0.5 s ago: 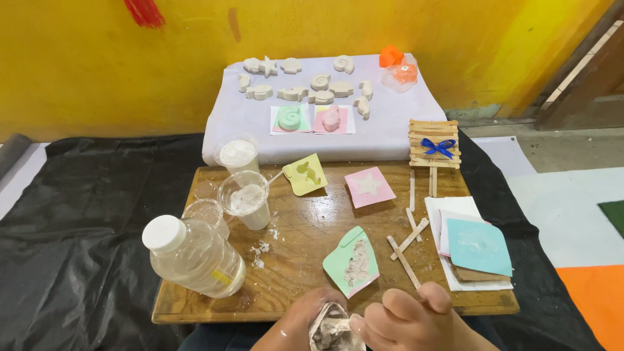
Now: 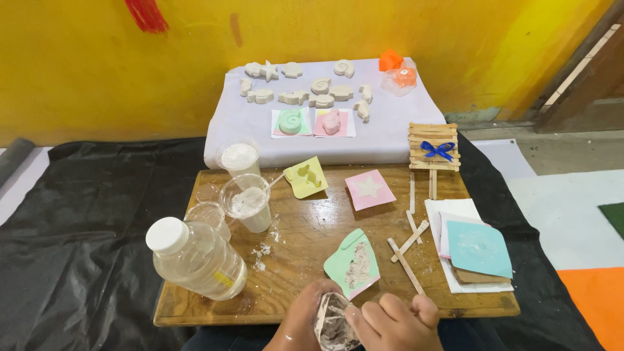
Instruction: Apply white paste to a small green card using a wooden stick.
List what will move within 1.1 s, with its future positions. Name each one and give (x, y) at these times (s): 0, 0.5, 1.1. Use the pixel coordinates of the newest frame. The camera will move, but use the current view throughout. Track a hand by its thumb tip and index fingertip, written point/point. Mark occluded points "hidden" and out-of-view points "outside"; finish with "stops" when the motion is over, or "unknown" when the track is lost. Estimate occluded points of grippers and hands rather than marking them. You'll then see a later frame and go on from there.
paste-coated wooden stick: (337, 310) (331, 321) (326, 323)
left hand: (343, 310)/(342, 299) (348, 327)/(338, 301) (336, 324)/(330, 300)
right hand: (350, 297)/(369, 334) (346, 320)/(368, 337) (341, 319)/(357, 334)

